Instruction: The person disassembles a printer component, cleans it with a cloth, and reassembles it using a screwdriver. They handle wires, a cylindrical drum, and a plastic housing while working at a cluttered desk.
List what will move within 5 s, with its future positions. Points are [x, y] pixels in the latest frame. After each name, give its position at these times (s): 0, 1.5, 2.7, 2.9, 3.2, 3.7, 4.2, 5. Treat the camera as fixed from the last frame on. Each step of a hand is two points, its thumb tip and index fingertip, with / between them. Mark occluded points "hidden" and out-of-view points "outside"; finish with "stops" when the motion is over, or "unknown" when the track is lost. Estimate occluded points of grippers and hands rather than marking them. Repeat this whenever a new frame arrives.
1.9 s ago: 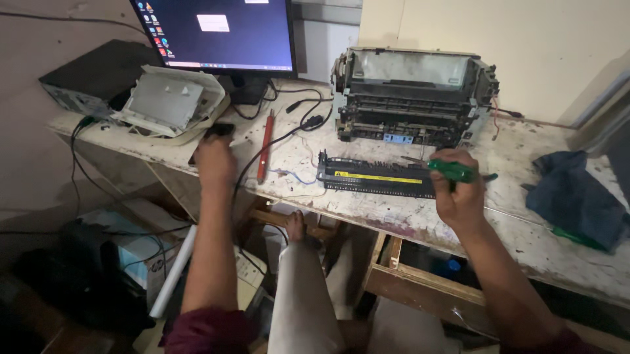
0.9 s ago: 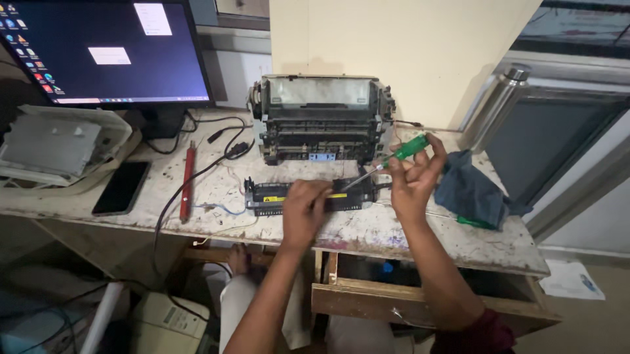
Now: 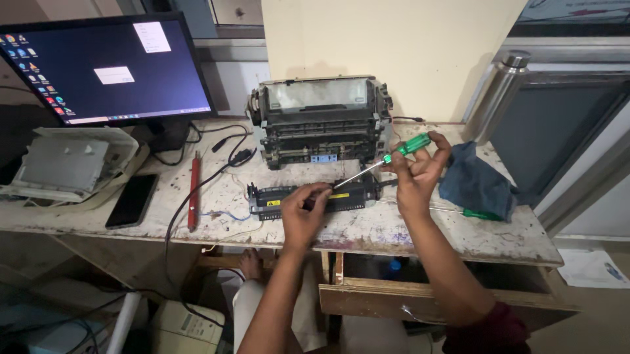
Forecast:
green-handled screwdriver: [386, 159] [390, 157] [352, 143] [355, 145] [360, 141] stops
left hand: [327, 191]/[325, 185] [343, 204]/[337, 184] stops
right hand: [396, 153]/[428, 132] [393, 154]/[427, 129] [348, 140]/[352, 113] [356, 133]/[359, 108] [355, 134]/[361, 107] [352, 138]/[360, 116] [354, 153]/[355, 141] [359, 154]/[357, 145]

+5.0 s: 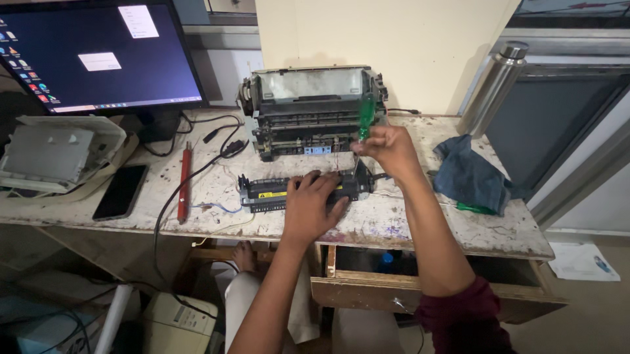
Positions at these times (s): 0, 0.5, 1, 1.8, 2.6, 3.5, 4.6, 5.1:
green-handled screwdriver: [363, 135] [355, 134] [356, 134] [377, 342] hidden hidden hidden [347, 131]
left hand: [345, 200]/[337, 178] [345, 200]/[337, 177] [344, 200]/[337, 179] [354, 199]/[348, 181] [370, 342]/[370, 335] [299, 247]/[296, 240] [315, 223]/[303, 209] [318, 153]/[311, 144]
right hand: [357, 147]/[356, 137] [359, 142]/[357, 117] [355, 147]/[354, 134] [353, 155]/[343, 147] [347, 154]/[344, 152] [340, 154]/[339, 151] [323, 172]/[319, 180] [343, 153]/[336, 151]

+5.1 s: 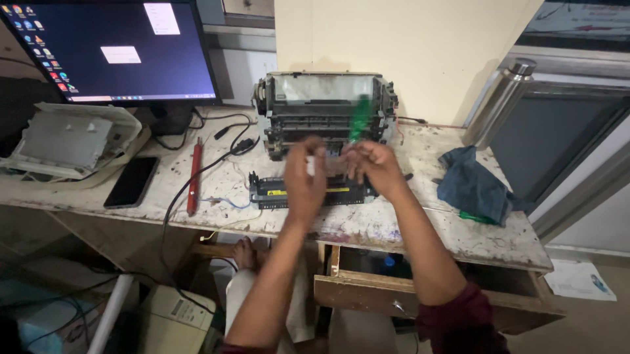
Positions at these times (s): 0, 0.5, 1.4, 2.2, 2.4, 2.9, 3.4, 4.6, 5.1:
green-handled screwdriver: [354, 136] [364, 140] [364, 142] [368, 147] [363, 143] [370, 145] [367, 139] stops
left hand: [326, 155]/[320, 146] [359, 203]/[347, 185] stops
right hand: [349, 157]/[342, 155] [360, 158]/[360, 156] [361, 162]/[359, 156] [361, 166]/[361, 163] [359, 164]/[356, 160] [360, 168]/[361, 164] [366, 152]/[359, 141] [364, 152]/[357, 147] [357, 156]/[360, 155]

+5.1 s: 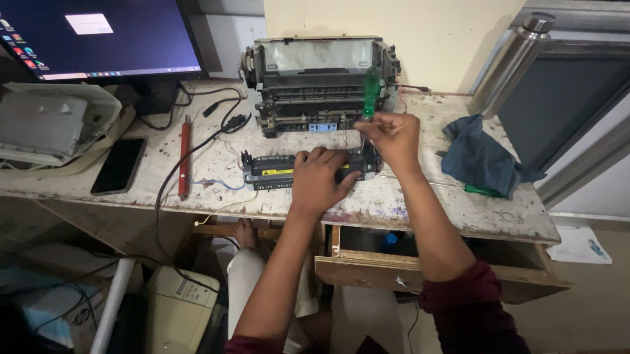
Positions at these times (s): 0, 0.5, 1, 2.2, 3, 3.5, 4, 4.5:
green-handled screwdriver: [368, 111] [370, 106] [370, 110] [317, 152] [328, 141] [325, 130] [299, 130] [284, 143]
left hand: [358, 176]/[346, 160] [358, 176]/[348, 160] [357, 176]/[346, 161] [141, 166]/[139, 155] [184, 144]/[183, 143] [226, 161]/[223, 152] [233, 162]/[229, 154] [148, 157]/[148, 152]
right hand: [360, 125]/[362, 124] [368, 119]/[362, 104] [369, 121]/[362, 115] [319, 153]/[313, 143] [321, 148]/[324, 126] [316, 134]/[326, 110] [289, 136]/[300, 116] [275, 149]/[281, 145]

